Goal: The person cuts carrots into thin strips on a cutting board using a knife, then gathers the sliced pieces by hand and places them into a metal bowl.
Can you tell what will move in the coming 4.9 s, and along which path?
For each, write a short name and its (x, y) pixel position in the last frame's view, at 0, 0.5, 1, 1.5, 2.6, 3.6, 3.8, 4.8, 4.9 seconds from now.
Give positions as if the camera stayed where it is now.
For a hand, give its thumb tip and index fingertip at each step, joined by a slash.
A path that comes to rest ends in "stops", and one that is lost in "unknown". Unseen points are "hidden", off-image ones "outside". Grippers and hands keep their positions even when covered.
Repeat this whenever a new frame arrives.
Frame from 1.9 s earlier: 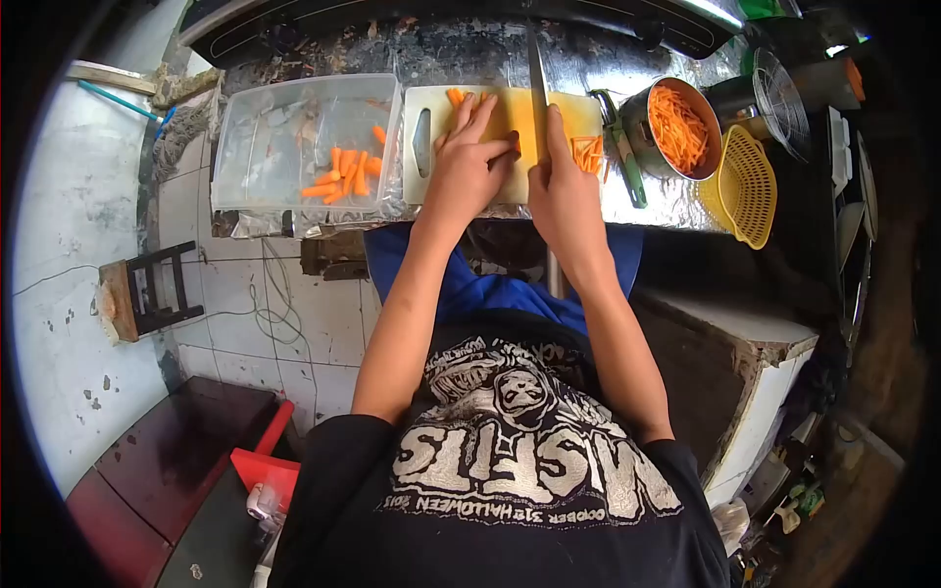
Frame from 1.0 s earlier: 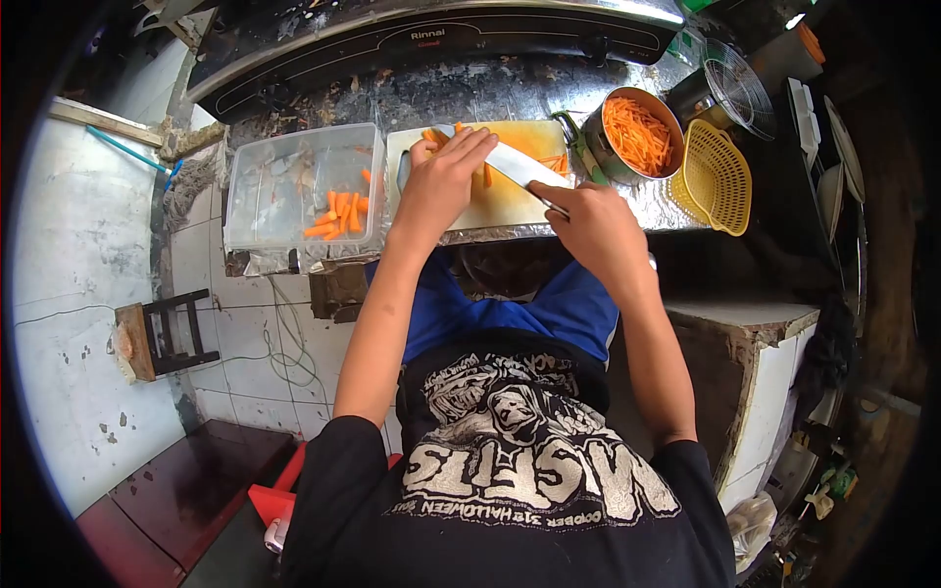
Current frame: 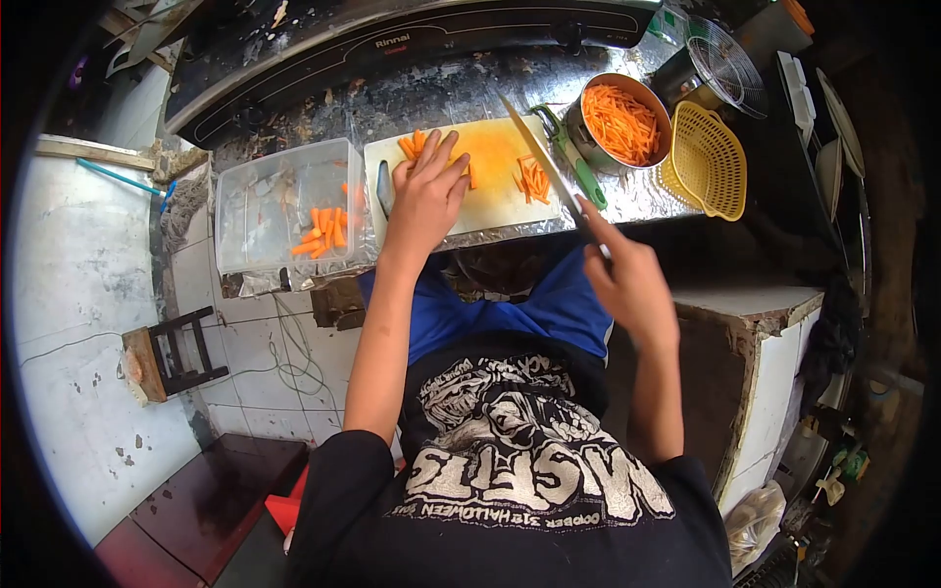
large steel kitchen knife: (553, 175) (513, 174) (509, 173) (653, 175) (685, 207) (685, 207) (687, 208) (509, 182) (501, 181)
left hand: (469, 184)/(466, 163) (484, 194)/(479, 170) (491, 193)/(478, 197) (569, 189)/(562, 174) (568, 187)/(563, 175) (537, 163)/(554, 150) (528, 176)/(555, 165) (484, 192)/(481, 173) (483, 192)/(481, 174)
right hand: (589, 257)/(583, 199) (523, 250)/(540, 194) (523, 248)/(538, 191) (639, 244)/(666, 202) (670, 265)/(691, 229) (671, 264)/(689, 229) (673, 266)/(691, 230) (512, 268)/(534, 204) (510, 268)/(525, 203)

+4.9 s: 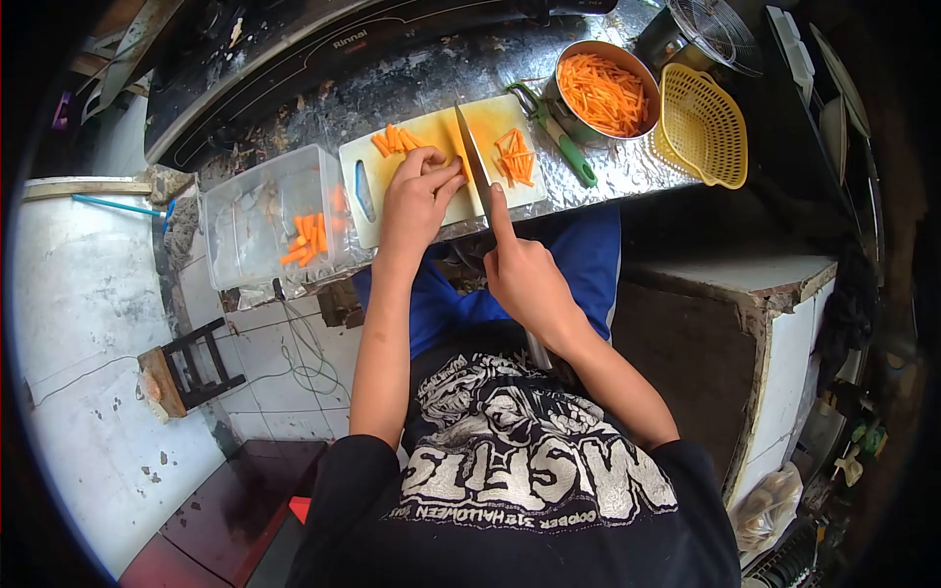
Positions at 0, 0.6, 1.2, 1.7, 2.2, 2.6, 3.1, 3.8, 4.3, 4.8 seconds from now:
large steel kitchen knife: (476, 168) (469, 165) (466, 153) (465, 151) (461, 145) (468, 141) (458, 139) (466, 145) (462, 150) (466, 159)
right hand: (495, 258)/(504, 188) (477, 256)/(495, 190) (476, 235)/(495, 168) (473, 240)/(491, 170) (469, 232)/(483, 162) (475, 213)/(492, 148) (464, 215)/(480, 150) (485, 223)/(490, 159) (483, 234)/(487, 166) (475, 253)/(490, 181)

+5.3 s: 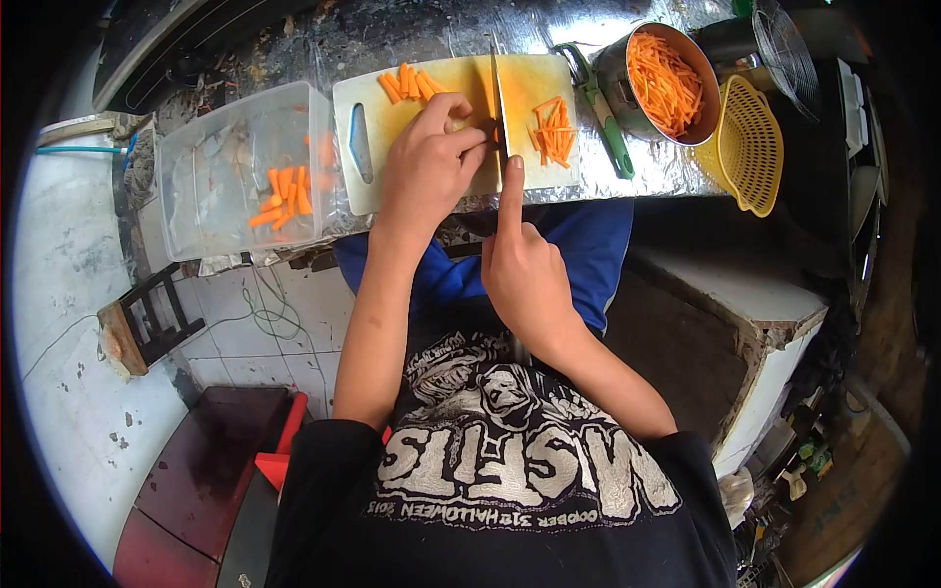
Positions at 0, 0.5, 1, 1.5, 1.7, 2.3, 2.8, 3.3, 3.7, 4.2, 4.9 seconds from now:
large steel kitchen knife: (501, 125) (504, 123) (500, 90) (525, 135) (529, 147) (561, 178) (576, 230) (584, 239) (608, 255) (654, 234) (649, 231)
left hand: (481, 149)/(478, 141) (480, 149)/(479, 136) (484, 147)/(482, 135) (490, 155)/(499, 134) (496, 174)/(551, 159) (500, 138)/(569, 141) (491, 120)/(543, 101) (491, 141)/(540, 125) (504, 151)/(548, 126) (519, 170)/(523, 135) (448, 105)/(442, 82)
right hand: (487, 241)/(523, 166) (490, 241)/(528, 166) (489, 183)/(527, 111) (524, 230)/(533, 179) (531, 233)/(531, 188) (559, 259)/(558, 221) (582, 321)/(583, 283) (593, 327)/(593, 291) (617, 351)/(621, 313) (650, 338)/(665, 298) (646, 336)/(659, 295)

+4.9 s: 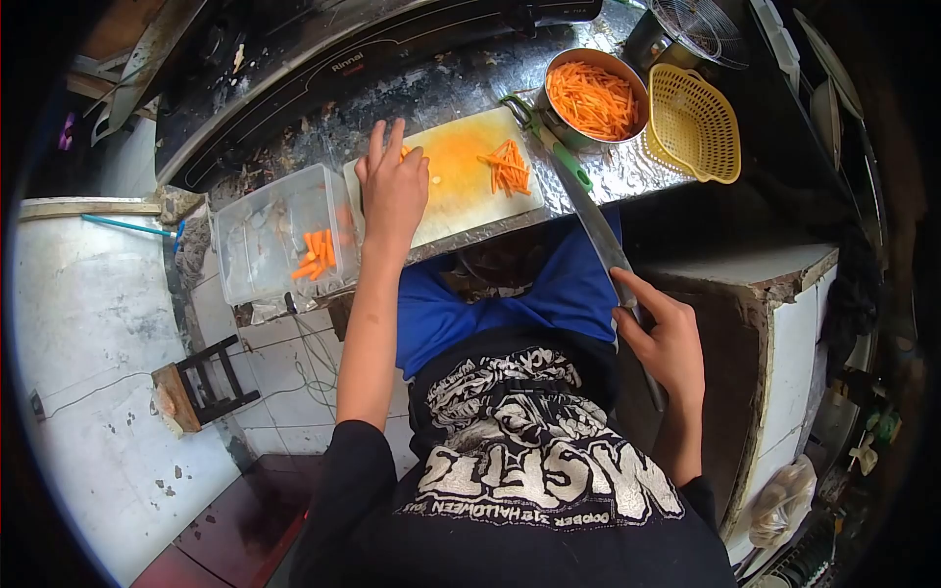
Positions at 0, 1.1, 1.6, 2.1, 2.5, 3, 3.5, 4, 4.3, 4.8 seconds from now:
large steel kitchen knife: (591, 218) (470, 184) (458, 183) (454, 181) (448, 169) (447, 163) (441, 157) (461, 171) (465, 188) (480, 171)
small carrot slab: (413, 151) (453, 185) (456, 183) (456, 185) (453, 188) (456, 185) (453, 184) hidden hidden hidden
left hand: (424, 166)/(417, 150) (449, 195)/(445, 182) (447, 196)/(442, 182) (446, 197)/(441, 182) (446, 196)/(440, 182) (447, 194)/(441, 180) (446, 195)/(443, 180) (426, 185)/(425, 175) (442, 200)/(464, 177) (427, 186)/(428, 163)
right hand: (620, 314)/(619, 271) (492, 265)/(499, 201) (485, 263)/(488, 200) (484, 268)/(484, 202) (479, 252)/(474, 186) (473, 246)/(477, 182) (465, 236)/(467, 176) (489, 243)/(484, 190) (492, 253)/(480, 212) (507, 242)/(498, 198)

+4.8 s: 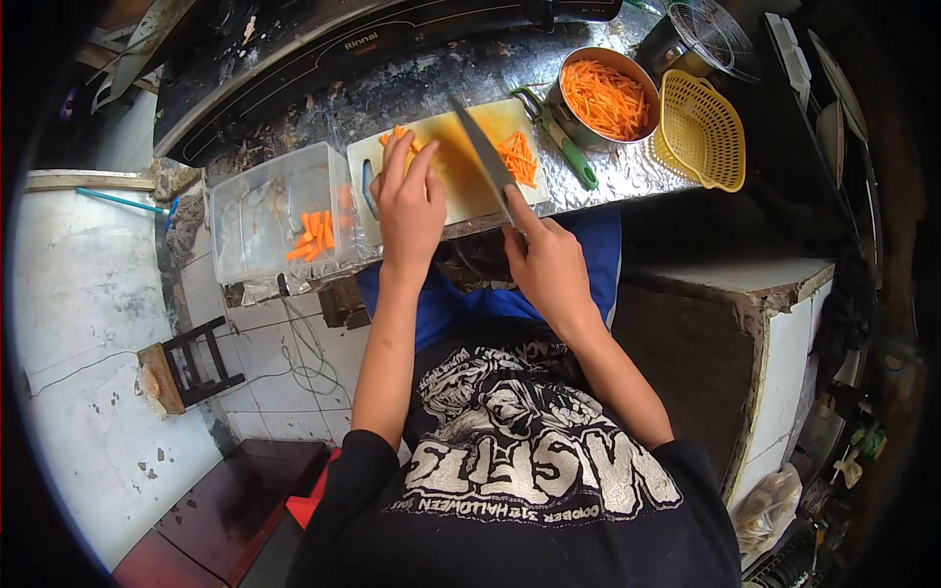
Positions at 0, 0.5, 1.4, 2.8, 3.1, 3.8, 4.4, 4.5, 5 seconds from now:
large steel kitchen knife: (490, 160) (532, 166) (535, 165) (464, 164) (459, 161) (454, 153) (478, 138) (482, 152) (482, 176)
small carrot slab: (416, 144) (416, 144) (435, 154) (460, 168) (460, 170) (459, 170) hidden hidden hidden
left hand: (434, 171)/(436, 148) (489, 177)/(493, 166) (426, 157)/(426, 143) (452, 178)/(451, 163) (451, 179)/(450, 167) (451, 178)/(447, 168) (456, 176)/(452, 166) (453, 176)/(454, 165) (455, 181)/(491, 147)
right hand: (512, 234)/(506, 188) (536, 223)/(542, 180) (540, 226)/(543, 188) (485, 250)/(493, 188) (474, 249)/(487, 187) (470, 235)/(484, 172) (494, 216)/(504, 157) (496, 224)/(501, 167) (496, 238)/(488, 197)

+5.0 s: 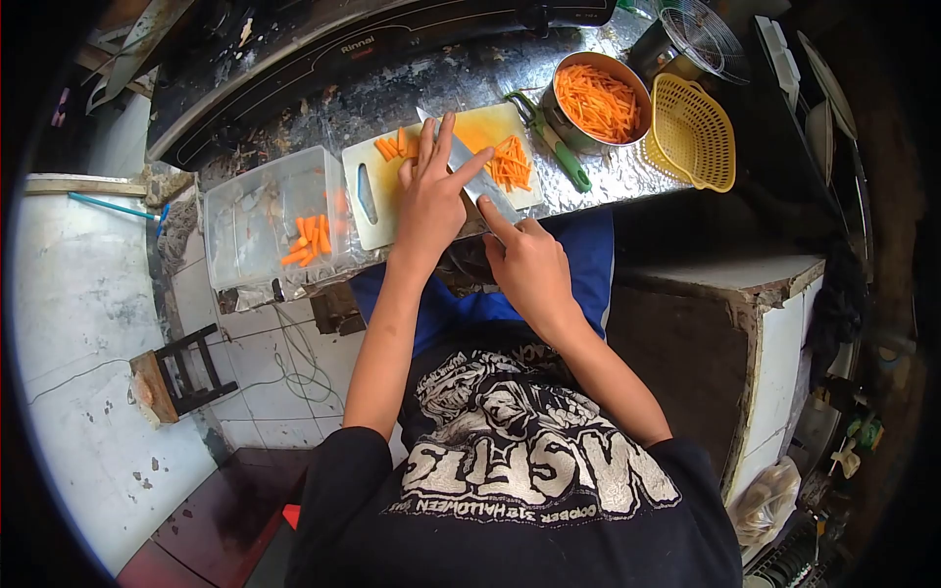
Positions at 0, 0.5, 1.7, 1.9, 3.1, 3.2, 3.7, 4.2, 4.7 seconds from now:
large steel kitchen knife: (478, 179) (453, 186) (508, 166) (513, 161) (461, 169) (460, 170) (459, 169) (461, 147) (456, 157)
small carrot slab: (412, 147) (412, 147) (425, 142) (431, 144) (453, 171) stops
left hand: (451, 184)/(487, 151) (397, 175)/(397, 147) (428, 153)/(421, 131) (433, 157)/(424, 133) (450, 185)/(445, 171) stops
right hand: (492, 241)/(484, 201) (485, 251)/(484, 208) (534, 246)/(530, 203) (541, 241)/(540, 199) (488, 246)/(489, 189) (492, 252)/(488, 192) (480, 254)/(490, 195) (475, 226)/(486, 169) (475, 240)/(484, 182)

